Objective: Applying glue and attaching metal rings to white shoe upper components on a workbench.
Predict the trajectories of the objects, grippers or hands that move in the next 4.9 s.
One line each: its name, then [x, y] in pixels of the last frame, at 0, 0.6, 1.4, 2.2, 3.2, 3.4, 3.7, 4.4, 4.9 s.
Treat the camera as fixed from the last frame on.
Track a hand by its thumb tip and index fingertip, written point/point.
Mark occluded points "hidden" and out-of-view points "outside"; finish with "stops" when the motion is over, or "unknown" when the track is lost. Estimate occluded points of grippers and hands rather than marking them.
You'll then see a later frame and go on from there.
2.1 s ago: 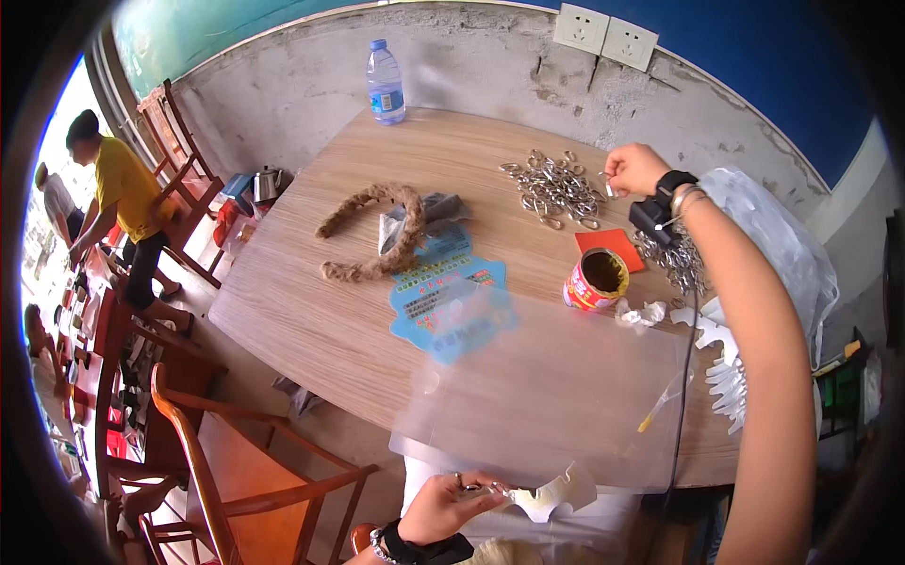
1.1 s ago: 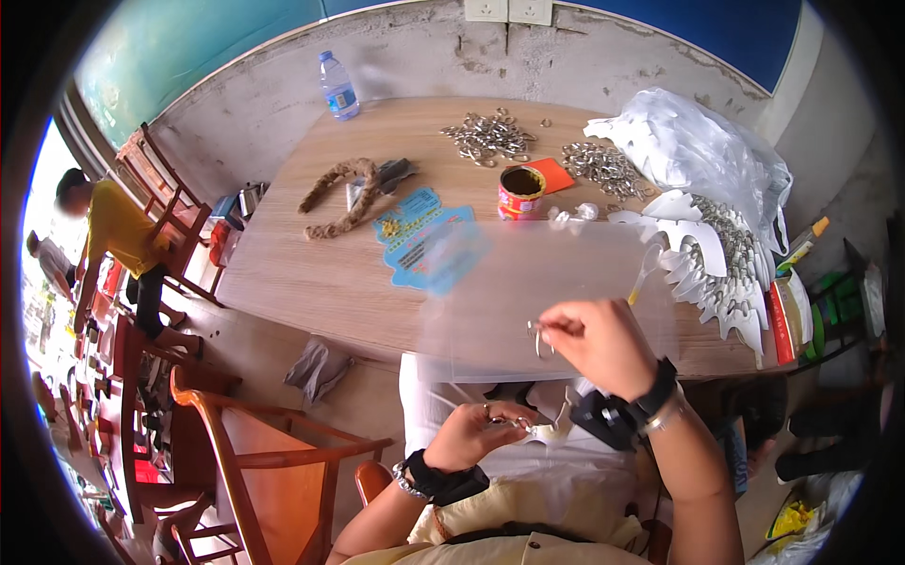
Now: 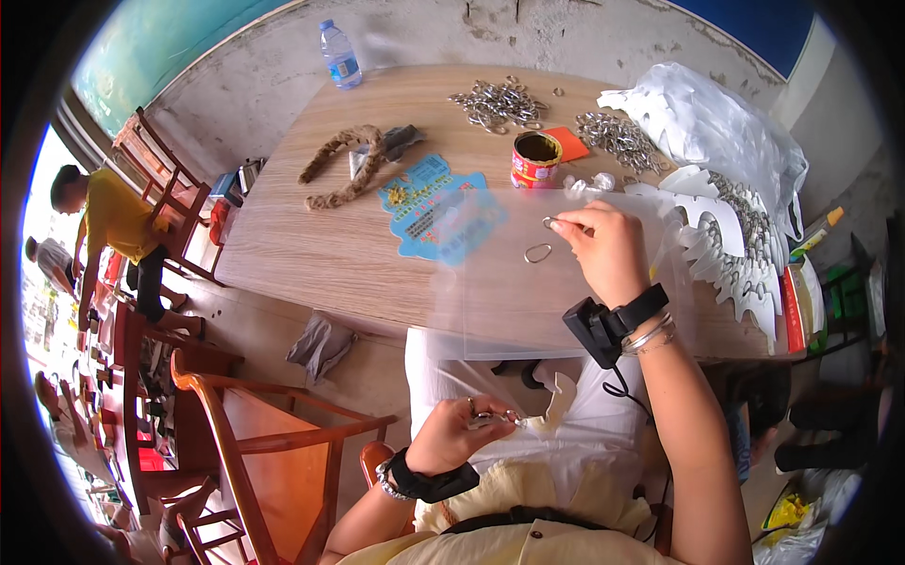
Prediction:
white shoe upper piece: [546, 421] [569, 416] [599, 465] [595, 469] [581, 458] [579, 459] [573, 457] [571, 448] [576, 461]
oval metal ring: [550, 223] [669, 351] [629, 453] [622, 454] [597, 454] [596, 456] [598, 454] [595, 445] [617, 443]
left hand: [511, 429]/[511, 420] [544, 427]/[542, 406] [582, 465]/[579, 443] [579, 480]/[576, 449] [588, 473]/[559, 445] [588, 474]/[561, 444] [581, 474]/[557, 442] [585, 466]/[553, 436] [374, 451]/[559, 406]
right hand: [559, 220]/[563, 217] [685, 346]/[683, 317] [630, 435]/[634, 430] [623, 440]/[627, 435] [671, 401]/[668, 391] [640, 435]/[630, 426] [627, 453]/[625, 444] [614, 457]/[622, 443] [627, 448]/[624, 440]

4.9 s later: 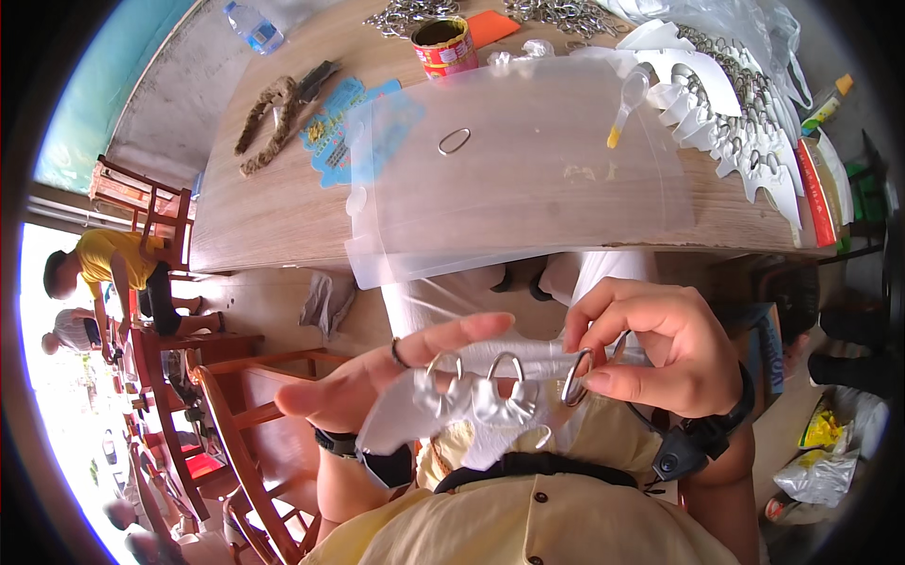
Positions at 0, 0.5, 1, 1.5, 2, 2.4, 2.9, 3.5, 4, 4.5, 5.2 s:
white shoe upper piece: [502, 407] [491, 338] [485, 342] [483, 346] [481, 343] [482, 336] [468, 344] [496, 395] [493, 475] [499, 411] [484, 336]
oval metal ring: [577, 377] [553, 340] [547, 337] [542, 337] [535, 343] [534, 341] [507, 351] [557, 422] [554, 481] [548, 411] [527, 333]
left hand: [255, 400]/[478, 328] [515, 405]/[478, 308] [528, 382]/[466, 320] [524, 395]/[447, 312] [517, 374]/[420, 300] [510, 362]/[467, 295] [483, 376]/[442, 306] [530, 440]/[486, 382] [514, 468]/[491, 458] [510, 419]/[476, 384] [507, 355]/[484, 313]
right hand: [592, 385]/[588, 372] [568, 350]/[574, 339] [565, 345]/[578, 336] [565, 347]/[574, 338] [561, 327]/[558, 326] [552, 331]/[563, 316] [637, 264]/[637, 248] [541, 411]/[514, 394] [547, 459]/[541, 444] [556, 397]/[558, 383] [563, 359]/[561, 336]

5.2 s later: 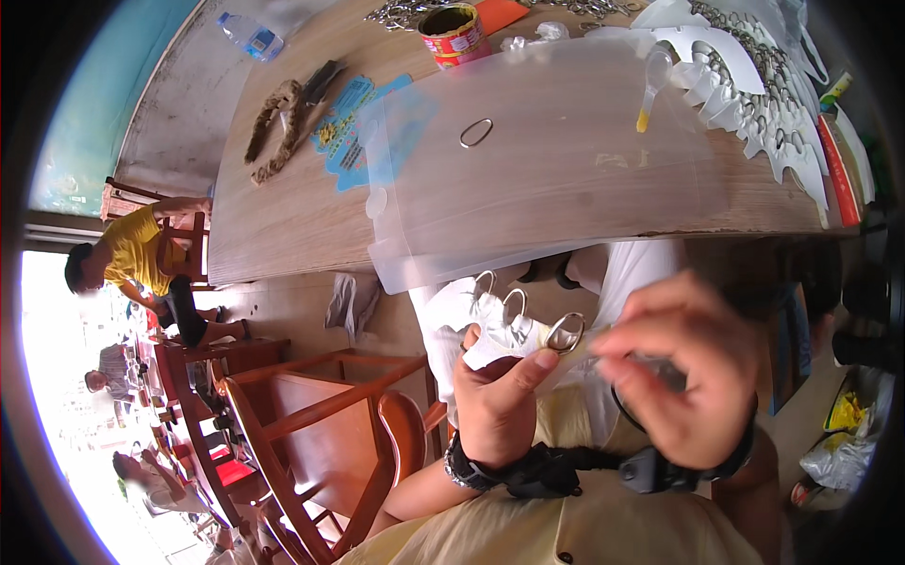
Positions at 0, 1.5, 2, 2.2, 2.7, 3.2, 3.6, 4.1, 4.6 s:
white shoe upper piece: [520, 339] [507, 321] [510, 329] [512, 322] [508, 346] [533, 354] [541, 363] [550, 366] [579, 327]
oval metal ring: [566, 333] [554, 306] [562, 310] [566, 312] [581, 325] [572, 327] [566, 319] [572, 311] [575, 288]
left hand: [546, 358]/[519, 313] [540, 337]/[506, 299] [553, 343]/[506, 309] [549, 340]/[501, 302] [559, 359]/[505, 351] [550, 362]/[477, 315] [555, 375]/[527, 339] [575, 361]/[544, 324] [523, 466]/[564, 333]
right hand: [608, 363]/[607, 341] [567, 344]/[579, 316] [578, 322]/[582, 310] [574, 338]/[582, 321] [567, 357]/[580, 337] [560, 365]/[568, 347] [563, 367]/[560, 342] [570, 358]/[571, 334] [598, 325]/[599, 315]

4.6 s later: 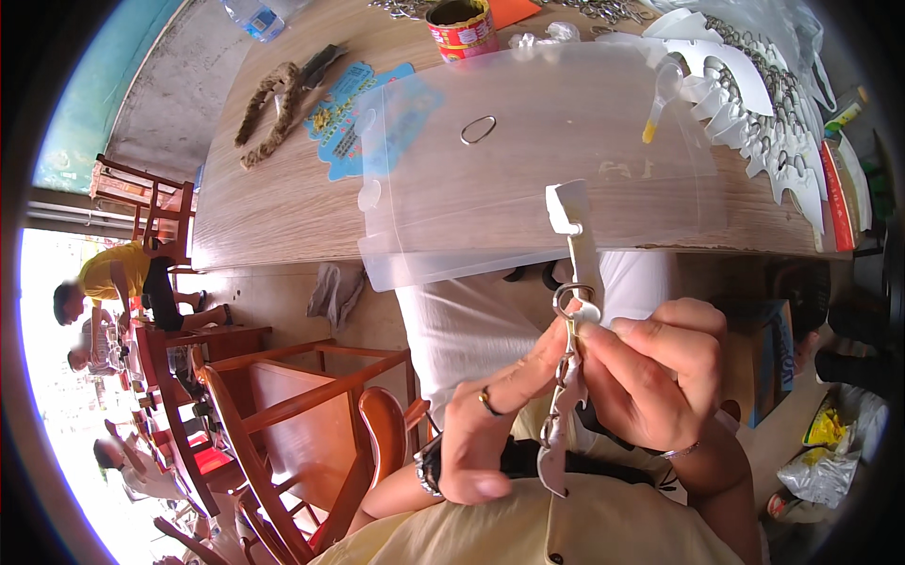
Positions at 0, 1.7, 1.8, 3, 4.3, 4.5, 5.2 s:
white shoe upper piece: [574, 339] [568, 285] [569, 285] [590, 302] [600, 290] [594, 288] [591, 289]
oval metal ring: [573, 299] [547, 320] [548, 322] [573, 345] [590, 348] [590, 348] [573, 347]
left hand: [512, 477]/[558, 344] [539, 361]/[540, 348] [538, 361]/[540, 348] [560, 370]/[547, 371] [574, 375]/[574, 364] [579, 369]/[572, 371] [564, 384]/[566, 375]
right hand: [592, 337]/[596, 328] [572, 369]/[573, 368] [571, 370]/[573, 369] [584, 358]/[604, 341] [608, 357]/[619, 348] [608, 356]/[620, 347] [602, 361]/[613, 352]

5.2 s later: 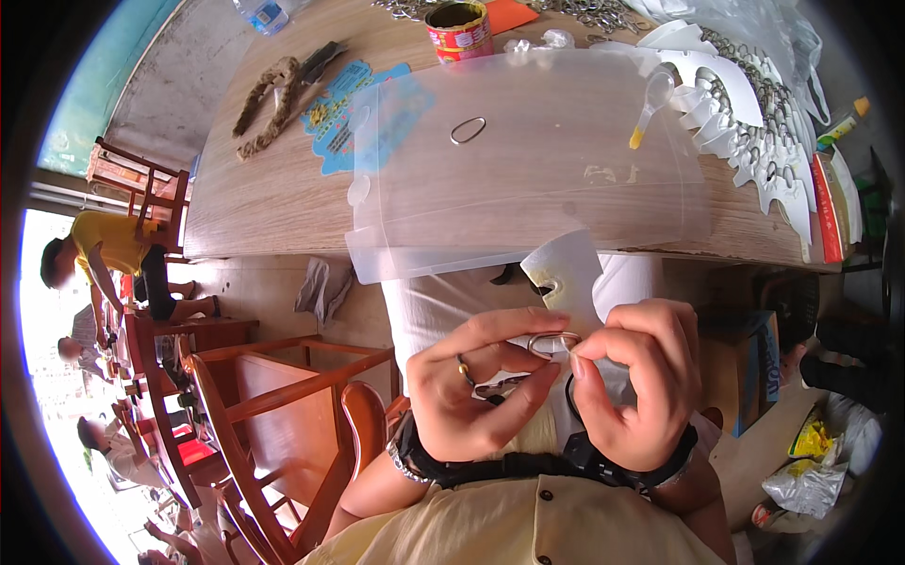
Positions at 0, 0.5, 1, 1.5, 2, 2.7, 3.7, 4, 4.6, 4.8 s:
white shoe upper piece: [571, 288] [579, 288] [575, 289] [593, 306] [579, 287] [573, 293] [581, 294] [577, 289] stops
oval metal ring: [552, 345] [556, 343] [565, 353] [571, 356] [572, 345] [567, 346] stops
left hand: [542, 381]/[544, 372] [543, 382]/[540, 375] [549, 382]/[549, 380] [555, 392]/[551, 387] [557, 371]/[554, 369] [554, 373]/[548, 372] [557, 382]/[554, 381] stops
right hand: [581, 359]/[591, 350] [568, 368]/[588, 354] [573, 361]/[590, 348] [589, 359]/[608, 358] [599, 353]/[593, 345] [599, 350]/[594, 335] [591, 362]/[603, 352] [603, 350]/[607, 342] [598, 353]/[597, 349] [596, 352]/[603, 345]

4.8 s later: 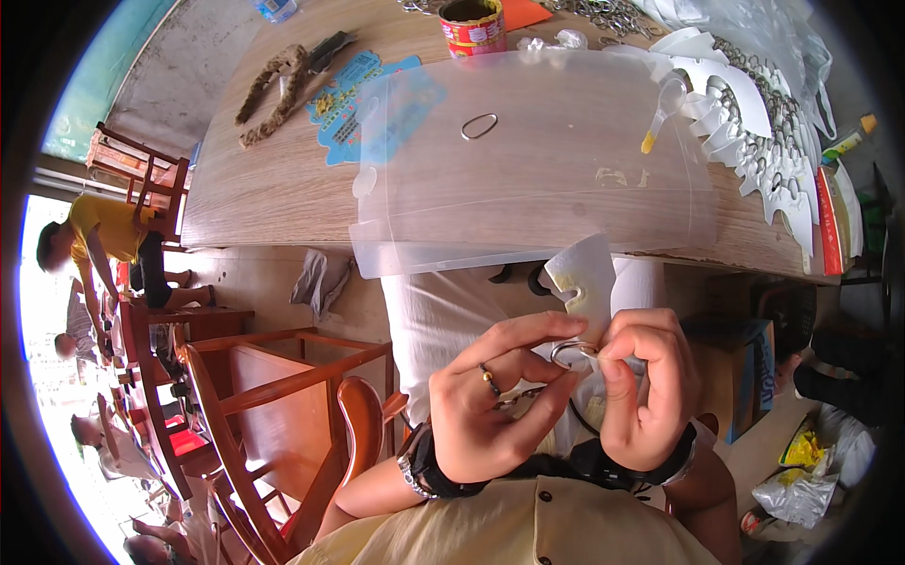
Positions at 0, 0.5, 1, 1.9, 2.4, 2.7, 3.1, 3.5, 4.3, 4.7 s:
right hand: [602, 354]/[611, 347] [606, 351]/[591, 335] [597, 361]/[590, 342] [613, 351]/[596, 341] [608, 360]/[604, 347] [590, 356]/[599, 344] [610, 356]/[609, 347] [607, 356]/[603, 334] stops

